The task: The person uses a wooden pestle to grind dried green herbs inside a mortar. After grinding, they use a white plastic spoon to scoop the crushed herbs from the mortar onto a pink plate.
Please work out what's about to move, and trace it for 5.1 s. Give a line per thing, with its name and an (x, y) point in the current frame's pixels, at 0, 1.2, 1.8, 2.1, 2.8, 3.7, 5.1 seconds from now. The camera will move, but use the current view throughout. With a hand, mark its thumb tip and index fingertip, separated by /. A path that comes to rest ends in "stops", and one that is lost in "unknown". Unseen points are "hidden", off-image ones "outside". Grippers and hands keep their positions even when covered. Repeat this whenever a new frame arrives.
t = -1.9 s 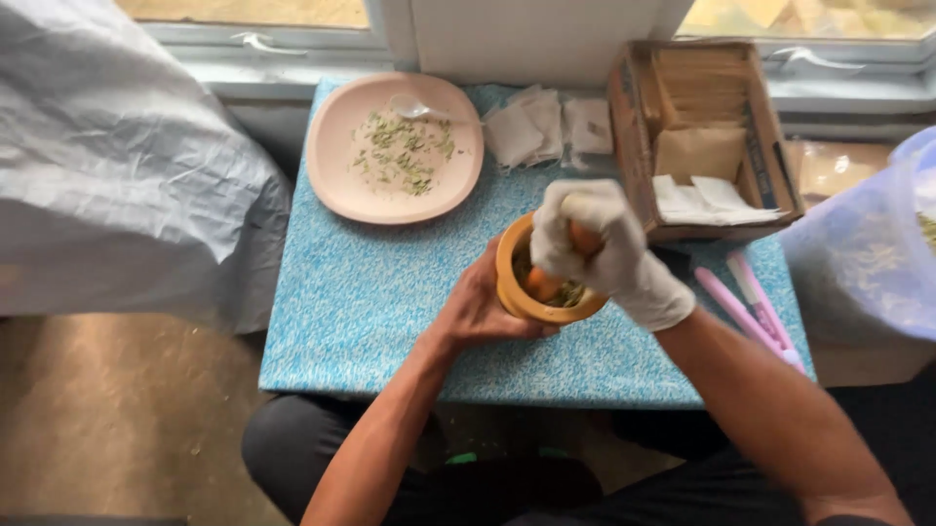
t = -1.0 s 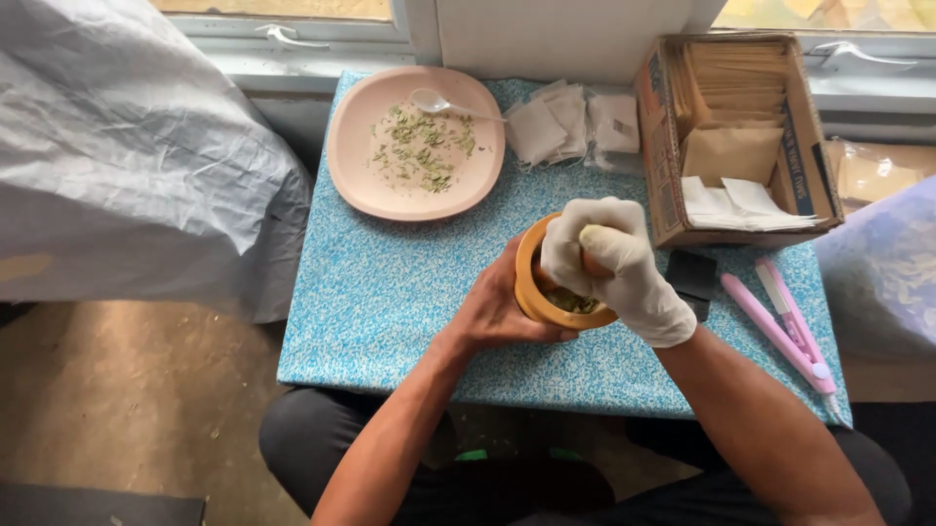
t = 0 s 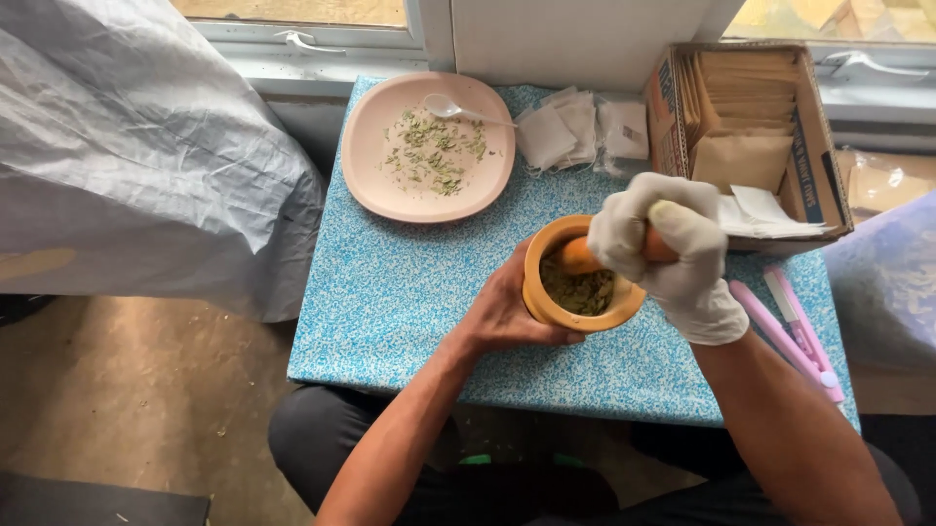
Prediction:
wooden pestle: (617, 250) (625, 251) (636, 260) (594, 263) (611, 268) (595, 258) (587, 307)
right hand: (649, 206)/(631, 254) (639, 206)/(628, 256) (640, 216)/(634, 249) (577, 233)/(583, 264) (631, 216)/(619, 252) (605, 215)/(592, 248) (556, 372)/(566, 333)

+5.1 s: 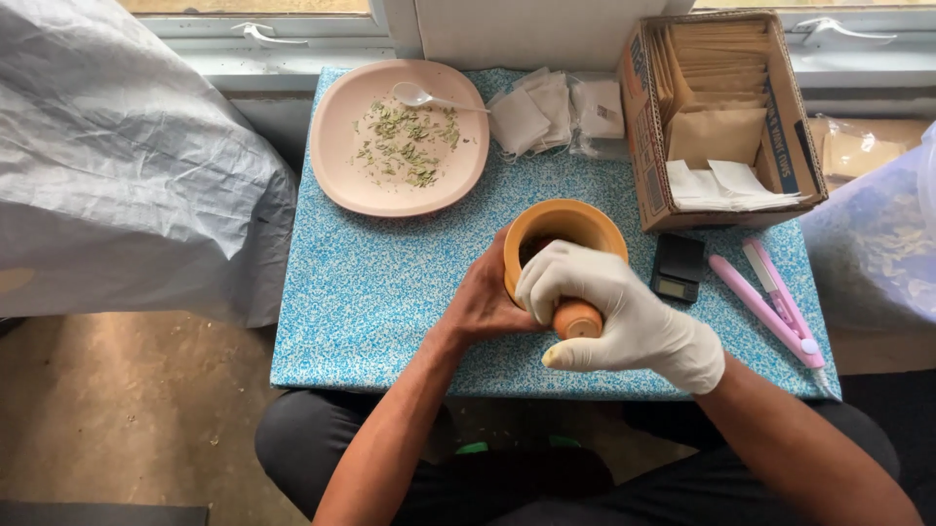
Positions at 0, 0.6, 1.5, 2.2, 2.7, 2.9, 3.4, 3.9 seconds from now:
wooden mortar: (563, 248) (564, 258) (490, 265) (368, 262) stops
wooden pestle: (565, 295) (576, 292) (500, 303) (371, 291) stops
pink plate: (399, 137) (399, 137) (399, 137) (399, 137) (399, 137) (399, 137) (401, 140) (450, 121)
white plastic spoon: (433, 99) (433, 99) (433, 99) (433, 99) (433, 99) (433, 99) (433, 99) (479, 74)
left hand: (572, 317)/(538, 211) (577, 325)/(543, 210) (510, 327)/(468, 223) (399, 308)/(364, 251) (400, 321)/(355, 244) (399, 314)/(359, 248) stops
right hand: (533, 365)/(542, 324) (661, 278)/(631, 197) (503, 328)/(523, 226) (389, 309)/(401, 213) (508, 186)/(497, 187) (484, 172)/(487, 178) (460, 165)/(475, 168) (534, 142)/(541, 137)

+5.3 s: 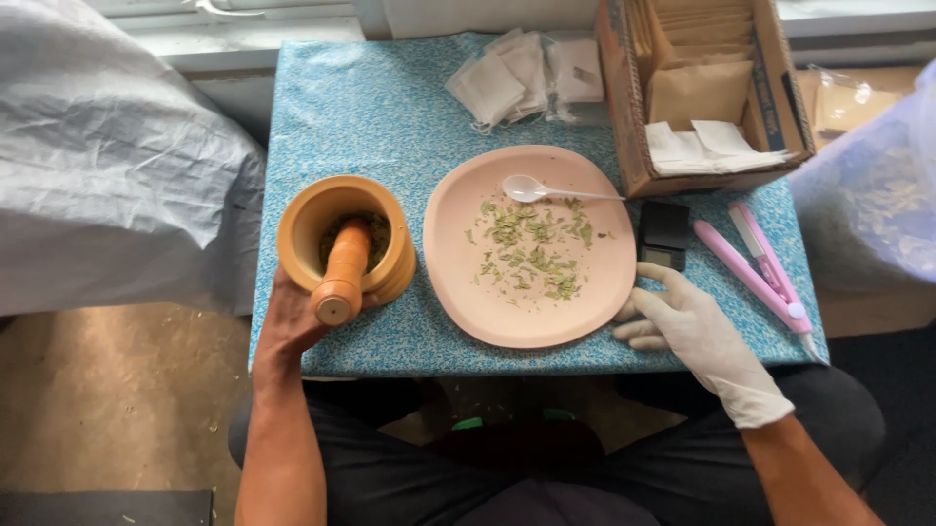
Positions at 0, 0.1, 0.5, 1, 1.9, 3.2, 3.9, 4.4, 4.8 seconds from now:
wooden mortar: (345, 241) (345, 240) (345, 238) (348, 234) (345, 241) (353, 251) (357, 250) stops
wooden pestle: (345, 270) (343, 269) (338, 270) (319, 264) (439, 153) (442, 174) (452, 173) (468, 160) (468, 160)
left hand: (379, 291)/(338, 226) (376, 297)/(341, 223) (372, 287)/(336, 215) (373, 290)/(339, 220) (374, 300)/(316, 212) (380, 310)/(312, 215) stops
right hand: (630, 289)/(635, 268) (636, 297)/(629, 282) (440, 357)/(428, 241) (338, 288)/(324, 250) (438, 99)/(451, 93) (425, 139)/(459, 100) (432, 126)/(465, 96) (457, 113)/(488, 94) (571, 202)/(590, 194)

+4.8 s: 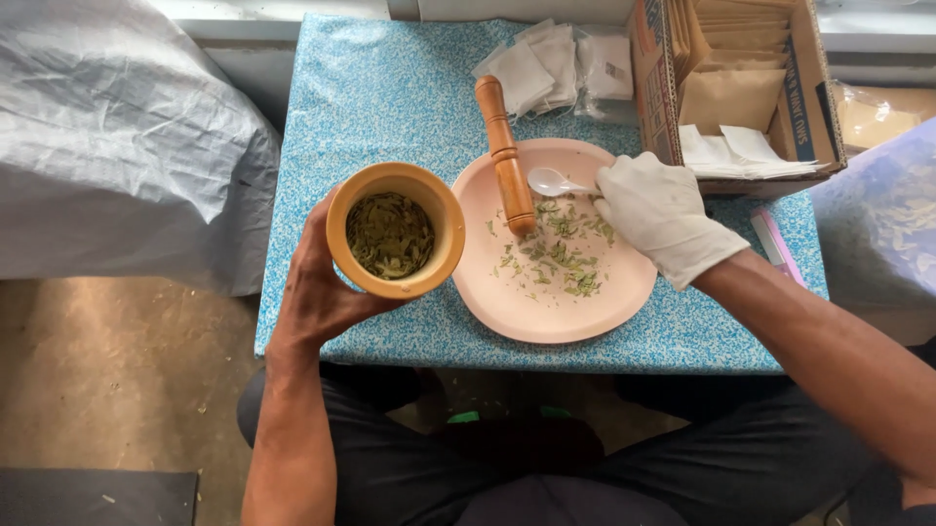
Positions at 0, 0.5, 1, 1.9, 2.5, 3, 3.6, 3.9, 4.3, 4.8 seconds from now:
wooden mortar: (395, 231) (421, 218) (464, 201) (471, 204) (494, 213) (495, 210) (495, 208) (486, 206) (479, 204) (478, 204)
white plastic spoon: (572, 187) (588, 168) (521, 171) (475, 211) (499, 211) (518, 211) (536, 230) (545, 227) (543, 233) (559, 235)
left hand: (413, 289)/(350, 185) (439, 269)/(376, 170) (483, 256)/(422, 152) (489, 256)/(432, 154) (511, 265)/(476, 167) (513, 257)/(482, 167) (512, 249)/(483, 169) (509, 251)/(475, 168) stops
right hand: (598, 197)/(617, 190) (612, 172)/(636, 178) (619, 198)/(580, 196) (517, 219)/(496, 206) (538, 205)/(505, 189) (580, 208)/(543, 201) (600, 225)/(550, 218) (612, 223)/(566, 220) (609, 232)/(562, 227) (628, 235)/(581, 233)

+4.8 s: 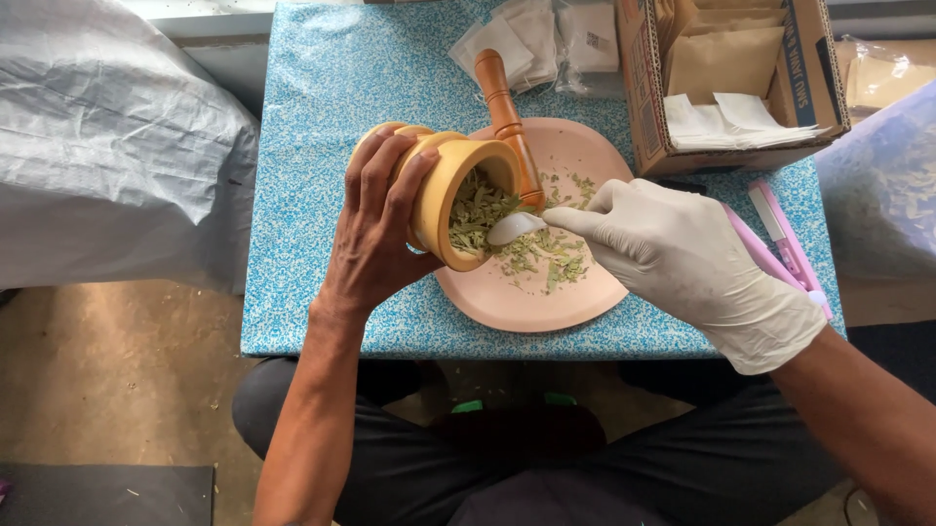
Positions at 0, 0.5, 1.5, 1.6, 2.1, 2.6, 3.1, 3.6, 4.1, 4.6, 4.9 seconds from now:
white plastic spoon: (525, 224) (495, 207) (535, 226) (537, 220) (509, 201) (530, 221) (517, 230) (504, 199) (529, 210) (490, 180) (506, 200)
right hand: (605, 219)/(553, 219) (565, 202)/(521, 197) (611, 223)/(561, 218) (611, 217)/(564, 210) (575, 202)/(533, 195) (609, 219)/(557, 216) (595, 222)/(544, 222) (573, 200)/(532, 195) (606, 213)/(557, 205) (552, 181)/(508, 168) (572, 199)/(533, 196)

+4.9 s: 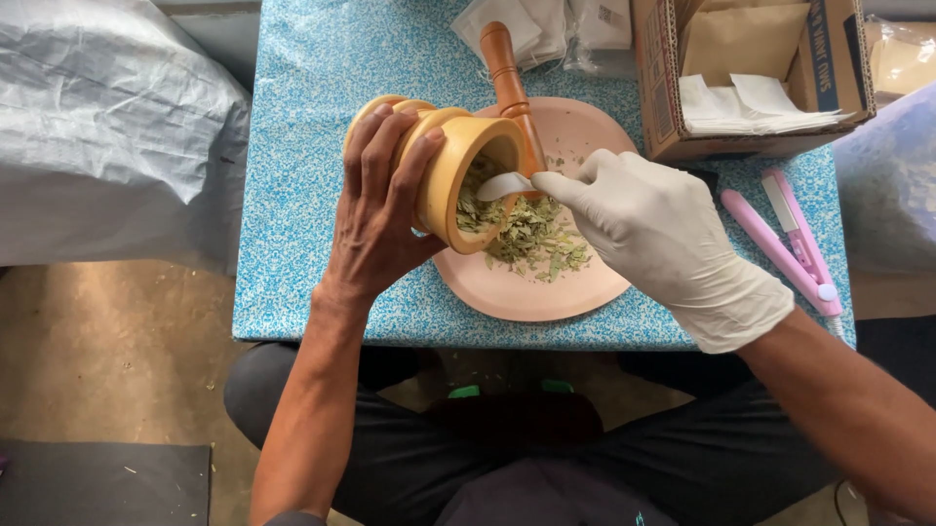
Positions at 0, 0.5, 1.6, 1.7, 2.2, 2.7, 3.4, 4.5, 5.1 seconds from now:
white plastic spoon: (512, 183) (492, 195) (519, 191) (524, 198) (511, 194) (499, 190) (531, 193) (485, 156) (498, 201)
right hand: (581, 183)/(540, 179) (577, 188)/(514, 182) (597, 191)/(545, 184) (612, 197)/(553, 192) (588, 192)/(544, 194) (571, 192)/(523, 181) (612, 194)/(562, 188) (540, 161)/(499, 149) (569, 194)/(529, 197)

